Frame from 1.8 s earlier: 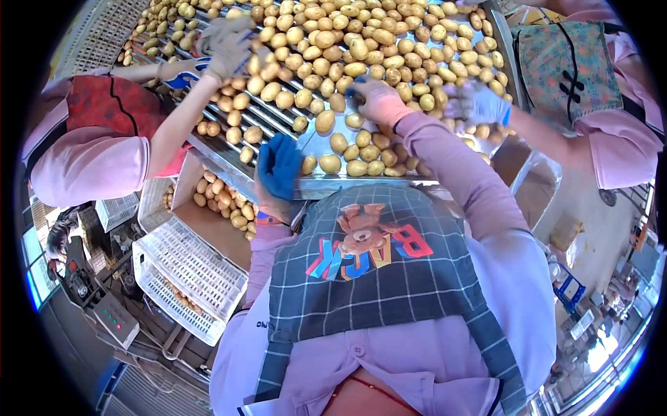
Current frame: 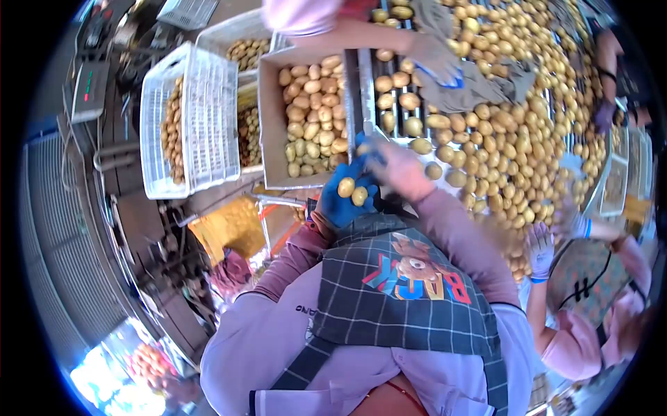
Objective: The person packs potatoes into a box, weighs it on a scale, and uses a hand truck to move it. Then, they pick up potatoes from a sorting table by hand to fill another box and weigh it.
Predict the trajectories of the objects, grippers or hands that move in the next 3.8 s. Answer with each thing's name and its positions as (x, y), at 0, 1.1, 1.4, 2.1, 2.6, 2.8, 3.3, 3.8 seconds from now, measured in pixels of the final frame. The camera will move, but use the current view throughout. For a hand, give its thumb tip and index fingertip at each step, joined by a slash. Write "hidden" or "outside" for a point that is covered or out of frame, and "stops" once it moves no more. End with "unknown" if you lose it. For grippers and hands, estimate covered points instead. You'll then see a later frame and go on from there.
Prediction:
handful of four small potatoes: hidden hidden hidden hidden hidden hidden (419, 189) (383, 201)
left hand: (344, 176)/(359, 162) (447, 197)/(455, 175) (455, 134)/(461, 120) (408, 117)/(418, 91) (445, 98)/(463, 85) (436, 94)/(447, 80) (420, 162)/(434, 176) (369, 175)/(394, 181)
right hand: (366, 168)/(361, 148) (486, 227)/(503, 217) (484, 225)/(499, 213) (454, 162)/(458, 154) (476, 195)/(484, 185) (483, 195)/(488, 185) (454, 182)/(456, 167) (439, 167)/(449, 156)

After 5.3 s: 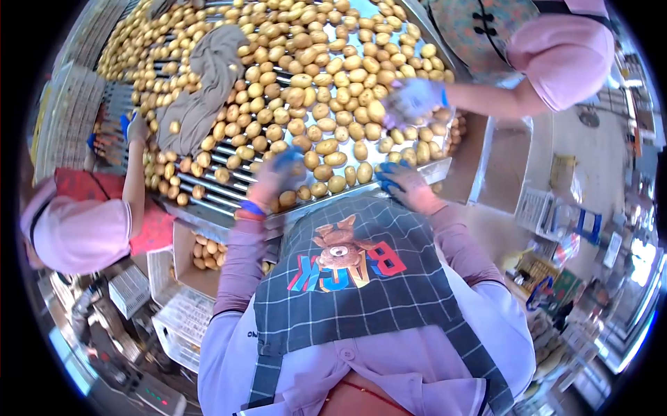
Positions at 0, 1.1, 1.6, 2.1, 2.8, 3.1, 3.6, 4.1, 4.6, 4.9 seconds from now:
few small potatoes: hidden hidden hidden hidden (229, 237) (278, 334) hidden hidden hidden hidden
left hand: (290, 166)/(285, 148) (304, 180)/(301, 168) (223, 149)/(196, 155) (255, 110)/(252, 106) (210, 238)/(215, 227) (268, 337)/(267, 334) (269, 332)/(271, 340) (264, 207)/(249, 200) (183, 147)/(168, 152) (229, 138)/(200, 138)
right hand: (388, 189)/(382, 173) (276, 114)/(269, 100) (276, 109)/(274, 107) (309, 135)/(307, 124) (338, 173)/(313, 164) (295, 132)/(282, 123) (228, 208)/(222, 203) (360, 139)/(352, 122) (387, 195)/(387, 168) (369, 172)/(370, 145)

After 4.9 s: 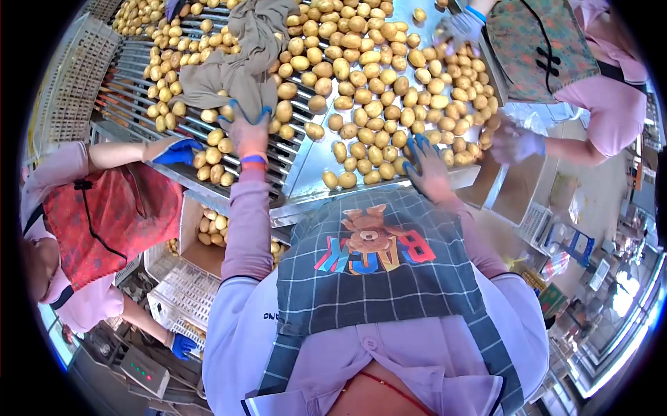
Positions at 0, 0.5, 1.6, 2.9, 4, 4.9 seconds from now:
white cardboard box with plastic wrap: (505, 184) (505, 184) hidden (488, 179) (460, 210) (444, 378)
grey-brown cloth: (240, 68) (216, 54) (221, 68) stops
left hand: (267, 110)/(233, 105) (155, 34)/(165, 27) (354, 264)/(343, 259) (481, 194)/(470, 195) (427, 233)/(429, 228) (432, 359)/(429, 353)
right hand: (408, 167)/(413, 141) (409, 163)/(416, 142) (299, 140)/(297, 135) (507, 114)/(509, 108) (497, 159)/(496, 150) (442, 332)/(438, 328)

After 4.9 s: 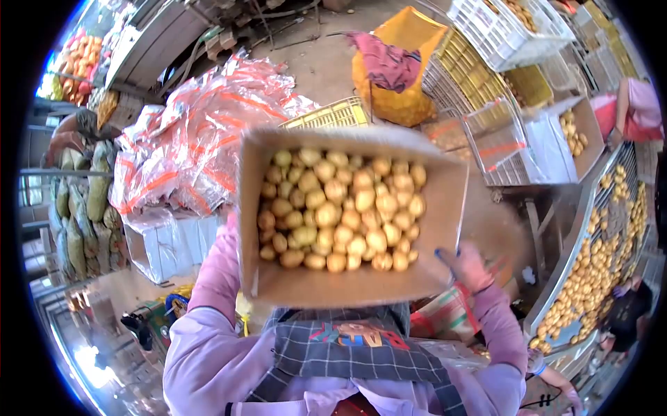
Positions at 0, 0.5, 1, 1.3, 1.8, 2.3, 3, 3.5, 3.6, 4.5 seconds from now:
white cardboard box with plastic wrap: (349, 213) (303, 115) (294, 153) (300, 132) (291, 129) (289, 134) (302, 131) (314, 132) (316, 133) (284, 129)
left hand: (250, 170)/(267, 171) (220, 166)/(235, 160) (232, 187)/(232, 191) (244, 175)/(243, 174) (243, 179)/(242, 173) (243, 178)/(243, 173) (229, 174)/(239, 165) (259, 185)/(273, 182) (263, 187)/(276, 184) (253, 190)/(248, 184)
right hand: (439, 253)/(442, 248) (421, 105)/(413, 120) (423, 122)/(414, 126) (425, 99)/(421, 103) (392, 131)/(398, 134) (324, 119)/(324, 111) (497, 12)/(488, 10) (386, 130)/(396, 122) (392, 131)/(401, 125) (375, 108)/(382, 96)

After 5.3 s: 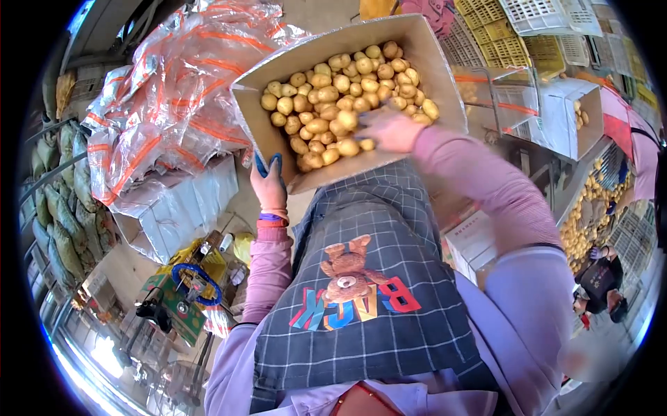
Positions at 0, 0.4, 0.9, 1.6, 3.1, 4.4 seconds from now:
white cardboard box with plastic wrap: (349, 104) (349, 101) (348, 85) stops
left hand: (276, 158)/(268, 145) (276, 159)/(267, 147) (542, 219)/(539, 215) (543, 254)/(552, 249) (599, 233)/(596, 242) (520, 147)/(511, 131)
right hand: (374, 144)/(362, 135) (497, 131)/(498, 116) (530, 272)/(529, 266) (537, 288)/(543, 281) (608, 264)/(613, 252) (526, 263)/(526, 258)

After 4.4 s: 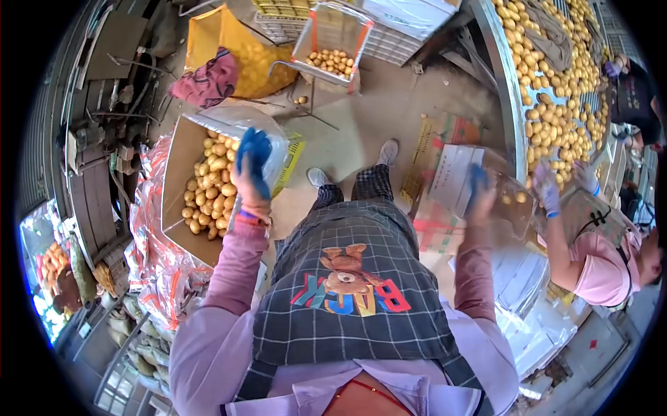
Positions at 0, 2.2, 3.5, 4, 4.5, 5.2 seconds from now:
handful of yellow potatoes: hidden (358, 145) (468, 149) (427, 154) (233, 226) hidden
left hand: (251, 151)/(254, 136) (364, 147)/(362, 143) (455, 127)/(475, 129) (408, 139)/(434, 130) (228, 222)/(223, 211) (412, 93)/(434, 96)
right hand: (474, 176)/(474, 169) (504, 159)/(510, 157) (466, 169)/(481, 146) (521, 103)/(536, 96) (515, 104)/(525, 97) (527, 102)/(537, 103)

